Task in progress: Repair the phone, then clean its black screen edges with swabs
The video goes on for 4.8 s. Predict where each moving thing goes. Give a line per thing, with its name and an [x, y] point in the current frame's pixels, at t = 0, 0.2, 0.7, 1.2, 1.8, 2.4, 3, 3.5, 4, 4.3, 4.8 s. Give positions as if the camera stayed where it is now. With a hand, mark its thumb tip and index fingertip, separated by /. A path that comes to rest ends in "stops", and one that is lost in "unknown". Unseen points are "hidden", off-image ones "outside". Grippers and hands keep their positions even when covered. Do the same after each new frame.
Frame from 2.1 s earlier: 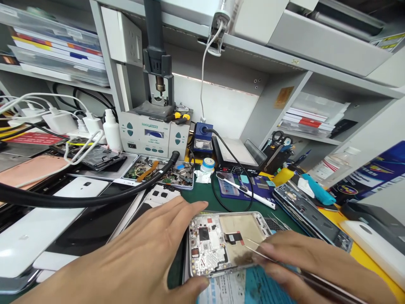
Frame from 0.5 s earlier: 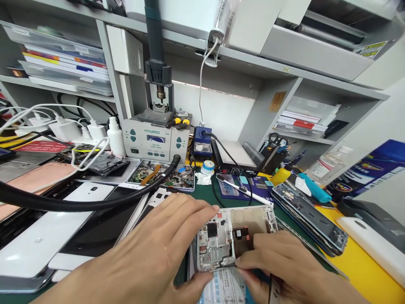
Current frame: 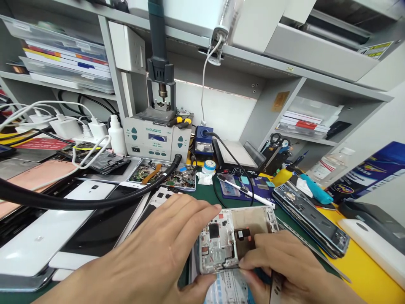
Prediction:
metal tweezers: [277, 287] [278, 288] [277, 290] [280, 288] [276, 286] [277, 286] [272, 290] [273, 290] [275, 288] [266, 290] [265, 293]
left hand: [202, 264]/[219, 215] [201, 263]/[219, 216] [201, 261]/[220, 215] [202, 264]/[221, 217] [201, 265]/[218, 213] [202, 264]/[219, 215] [204, 265]/[220, 215] [206, 265]/[221, 214] [205, 266]/[221, 214] [206, 269]/[221, 214] [209, 271]/[224, 214]
right hand: [248, 268]/[242, 273] [250, 265]/[244, 273] [252, 269]/[244, 278] [238, 277]/[237, 269] [251, 266]/[244, 274] [250, 268]/[244, 276] [246, 266]/[236, 269] [245, 266]/[239, 272] [248, 266]/[243, 274] [248, 274]/[238, 271] [245, 274]/[237, 278]

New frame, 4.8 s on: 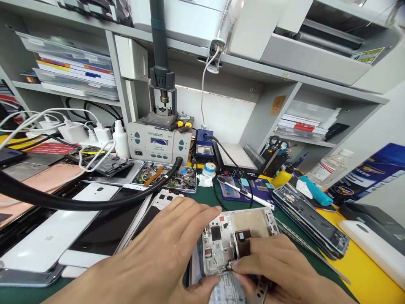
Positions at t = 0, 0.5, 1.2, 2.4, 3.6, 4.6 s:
opened silver phone frame: [240, 241] [240, 242] [236, 241] [238, 243] [243, 218] [180, 208]
metal tweezers: [261, 290] [265, 291] [245, 287] [254, 291] [318, 195] [267, 181]
left hand: [208, 268]/[222, 214] [206, 271]/[219, 214] [205, 273]/[213, 209] [209, 275]/[213, 212] [207, 247]/[206, 197] [194, 212]/[206, 199]
right hand: [243, 271]/[235, 276] [245, 270]/[235, 274] [248, 268]/[232, 270] [245, 269]/[234, 273] [295, 188]/[284, 186] [264, 151]/[255, 179]

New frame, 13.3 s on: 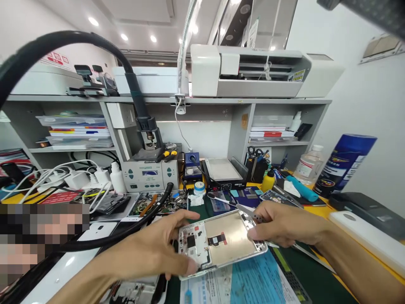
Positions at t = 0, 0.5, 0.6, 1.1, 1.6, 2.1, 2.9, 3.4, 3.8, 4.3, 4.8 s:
opened silver phone frame: [221, 242] [218, 253] stops
metal tweezers: [244, 210] [254, 201] [256, 199] [240, 225] [233, 235] stops
left hand: [199, 269]/[202, 219] [188, 285]/[200, 233] [189, 287]/[200, 236] [191, 274]/[195, 286] [186, 280]/[193, 290] [202, 290]/[199, 286] [187, 276]/[194, 284] [186, 278]/[193, 286] [180, 283]/[196, 294] [190, 281]/[193, 294] [192, 284]/[191, 296]

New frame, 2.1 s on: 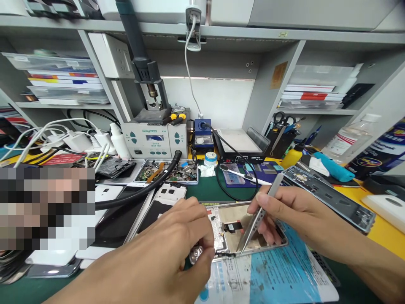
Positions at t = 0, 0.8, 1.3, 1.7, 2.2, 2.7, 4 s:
left hand: [221, 268]/[216, 263] [202, 250]/[210, 260] [201, 252]/[211, 264] [194, 257]/[213, 272] [205, 255]/[210, 270] [208, 259]/[208, 274] [206, 251]/[208, 266]
right hand: [253, 195]/[248, 216] [252, 203]/[248, 223] [251, 198]/[246, 218] [252, 193]/[247, 216] [255, 194]/[247, 214] [256, 198]/[248, 218] [257, 194]/[251, 216]

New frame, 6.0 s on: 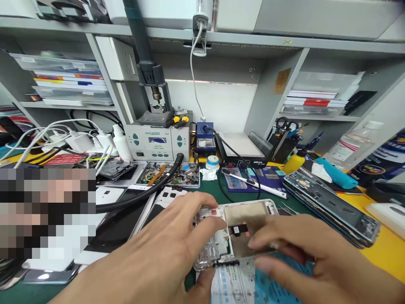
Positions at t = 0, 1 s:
left hand: [198, 262]/[227, 230] [208, 255]/[220, 267]

